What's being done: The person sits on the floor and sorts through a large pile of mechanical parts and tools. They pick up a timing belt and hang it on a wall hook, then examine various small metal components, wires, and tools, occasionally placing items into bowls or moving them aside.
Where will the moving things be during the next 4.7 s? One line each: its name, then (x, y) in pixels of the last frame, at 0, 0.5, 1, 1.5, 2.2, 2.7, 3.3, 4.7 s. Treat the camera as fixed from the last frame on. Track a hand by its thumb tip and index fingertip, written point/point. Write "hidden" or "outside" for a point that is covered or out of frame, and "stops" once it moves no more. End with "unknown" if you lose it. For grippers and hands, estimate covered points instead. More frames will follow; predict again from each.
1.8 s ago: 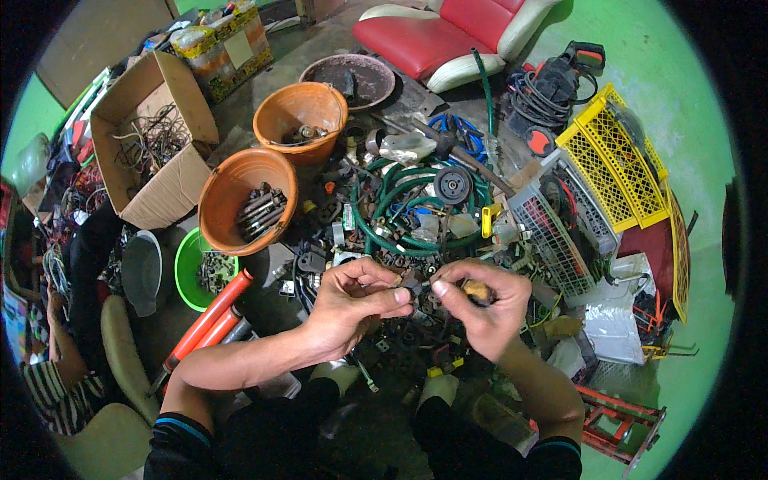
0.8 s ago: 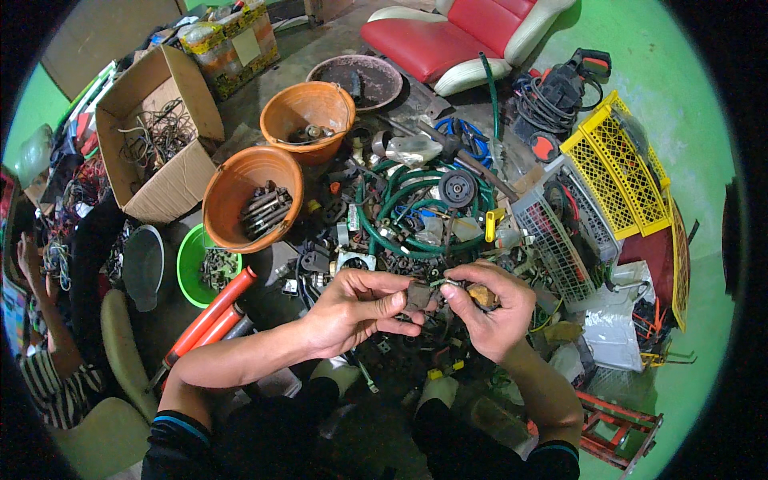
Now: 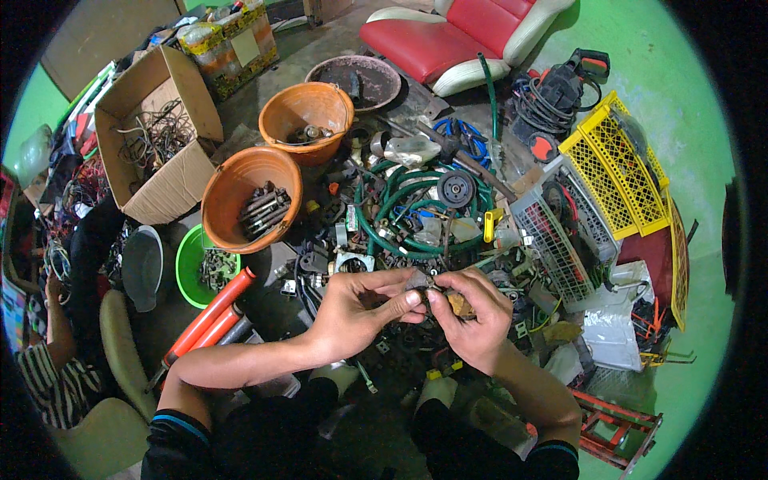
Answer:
small grey metal block: (419, 282) (423, 290) (421, 290) (423, 293) (417, 296) (342, 247) (241, 175) hidden
small yellow-edged metal part: (460, 305) (466, 296) (463, 304) (469, 298) (453, 312) (468, 291) (462, 291) (455, 314)
left hand: (413, 291)/(425, 276) (413, 297)/(427, 281) (409, 298)/(419, 274) (409, 300)/(413, 286) (408, 297)/(406, 298) (341, 247)/(338, 253) (246, 174)/(241, 176) (435, 326)/(436, 304)
right hand: (435, 291)/(443, 278) (437, 295)/(444, 282) (433, 299)/(440, 283) (437, 292)/(438, 285) (421, 305)/(423, 294) (439, 287)/(438, 283) (437, 285)/(439, 289) (438, 320)/(449, 293)

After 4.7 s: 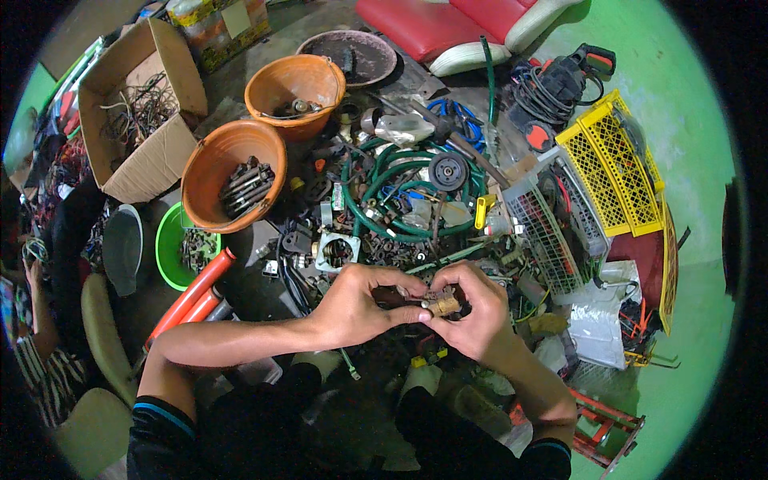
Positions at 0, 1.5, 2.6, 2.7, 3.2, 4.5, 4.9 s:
small yellow-edged metal part: (445, 306) (417, 297) (417, 287) (416, 286) (410, 276) (409, 282) (404, 289)
left hand: (424, 319)/(426, 294) (414, 309)/(412, 291) (401, 277)/(422, 282) (400, 275)/(421, 280) (398, 270)/(417, 278) (400, 278)/(415, 284) (399, 283)/(410, 285)
right hand: (427, 311)/(440, 284) (421, 311)/(425, 292) (435, 291)/(441, 284) (436, 291)/(442, 284) (432, 287)/(439, 259) (417, 300)/(424, 269) (411, 304)/(424, 283)

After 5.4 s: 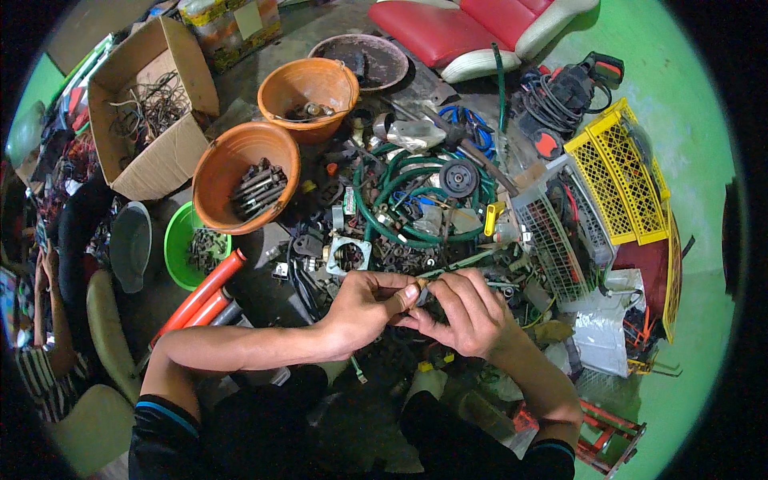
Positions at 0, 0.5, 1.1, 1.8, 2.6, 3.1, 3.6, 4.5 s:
small yellow-edged metal part: (420, 293) (422, 295) (343, 213) (233, 164) hidden hidden hidden hidden
small dark metal piece: hidden hidden (464, 277) (404, 256) (368, 251) (372, 261) (347, 249) hidden
left hand: (419, 288)/(426, 289) (414, 285)/(426, 294) (338, 215)/(345, 213) (238, 169)/(234, 163) (355, 254)/(358, 241) (360, 266)/(363, 260) (345, 245)/(349, 249) (245, 180)/(247, 176)
right hand: (417, 310)/(438, 285) (436, 286)/(442, 273) (461, 263)/(457, 273) (390, 257)/(388, 253) (376, 265)/(374, 247) (375, 273)/(370, 260) (380, 293)/(384, 296) (396, 304)/(397, 293)

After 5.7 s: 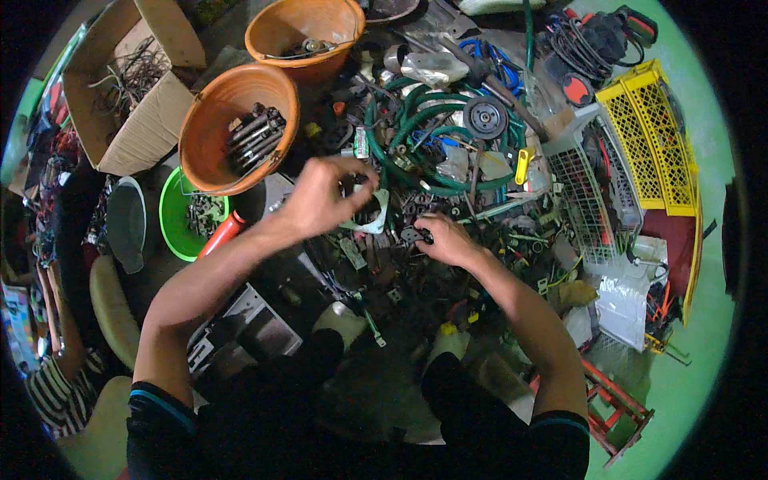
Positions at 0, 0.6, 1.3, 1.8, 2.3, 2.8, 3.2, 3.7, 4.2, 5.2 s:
bent grey metal bracket: (420, 235) (453, 230) (463, 248) (518, 224) (476, 243) (471, 245) (469, 237) (470, 245) (461, 249) (604, 205)
left hand: (361, 186)/(364, 177) (423, 272)/(426, 242) (421, 260)/(449, 227) (417, 245)/(415, 203) (440, 240)/(439, 222) (429, 232)/(431, 216) (433, 226)/(438, 209) (418, 229)/(425, 231) (413, 236)/(421, 234) (434, 205)/(423, 216)
right hand: (417, 242)/(414, 224) (458, 232)/(456, 222) (473, 257)/(471, 232) (517, 239)/(512, 216) (492, 264)/(499, 236) (491, 265)/(505, 239) (507, 256)/(511, 237) (496, 266)/(503, 251) (494, 258)/(486, 246) (611, 210)/(610, 206)

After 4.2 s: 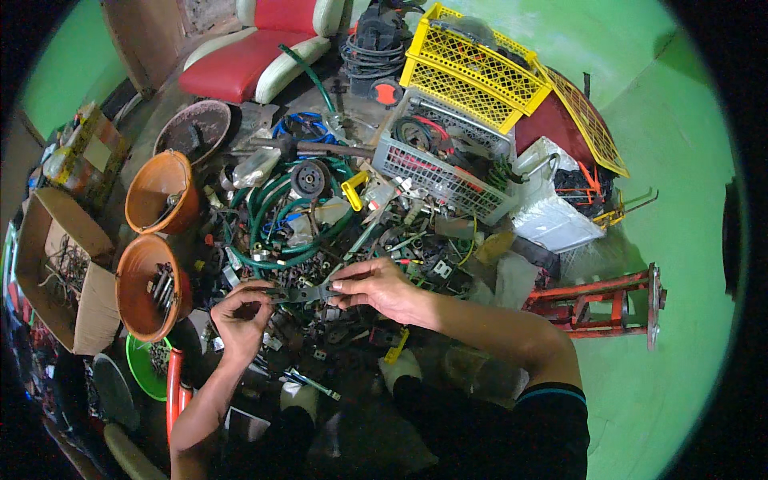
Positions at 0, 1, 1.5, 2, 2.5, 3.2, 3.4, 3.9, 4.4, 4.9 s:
bent grey metal bracket: (307, 293) (467, 164) hidden hidden hidden hidden hidden hidden hidden hidden
grey plastic crate of tools: (446, 156) (446, 156) (446, 156) (446, 157) (441, 156) (427, 158) (436, 163) (445, 161) (442, 160) (447, 155)
left hand: (269, 302)/(268, 298) (274, 274)/(275, 286) (444, 146)/(442, 149) (445, 163)/(441, 155) (425, 171)/(424, 171) (411, 165)/(418, 155) (417, 161)/(429, 150) (424, 154)/(431, 145) (431, 159)/(434, 152) (429, 159)/(433, 149)
right hand: (338, 283)/(331, 279) (476, 162)/(474, 160) (484, 160)/(482, 158) (474, 174)/(470, 171) (470, 192)/(475, 182) (480, 199)/(479, 182) (487, 198)/(486, 179) (454, 225)/(460, 215) (434, 204)/(445, 202) (431, 200)/(440, 187)

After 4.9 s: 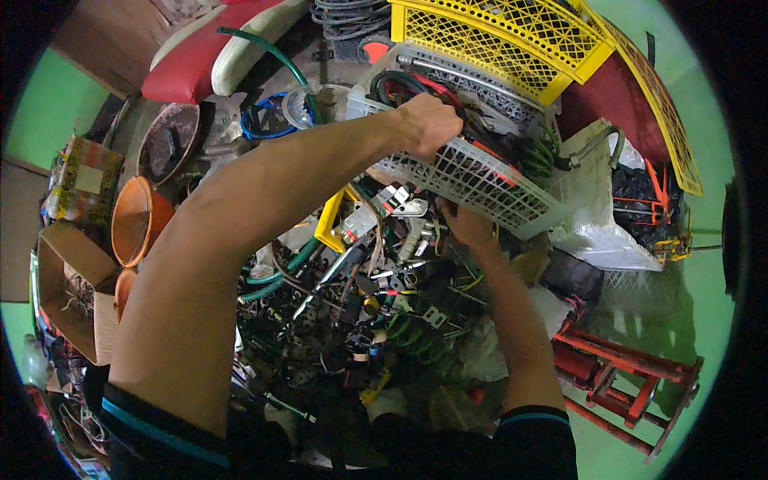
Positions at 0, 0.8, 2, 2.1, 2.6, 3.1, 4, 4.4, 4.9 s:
white spray can: (372, 212) (381, 250) (376, 257) (373, 257) (380, 271) stops
rusty blade tool with reddish handle: hidden (372, 248) (374, 268) (372, 271) (388, 262) (392, 250) (385, 259) stops
left hand: (427, 154)/(435, 137) (429, 155)/(438, 139) (424, 162)/(433, 153) (426, 163)/(435, 154) (419, 174)/(421, 166) (420, 149)/(426, 143) (420, 175)/(425, 170) (416, 164)/(425, 155) (409, 183)/(422, 158)
right hand: (441, 201)/(455, 180) (388, 290)/(391, 273) (353, 220)/(350, 207) (356, 228)/(351, 218) (412, 246)/(408, 226) (437, 241)/(439, 220) (437, 256)/(447, 231) (477, 238)/(491, 224) (439, 256)/(451, 229)

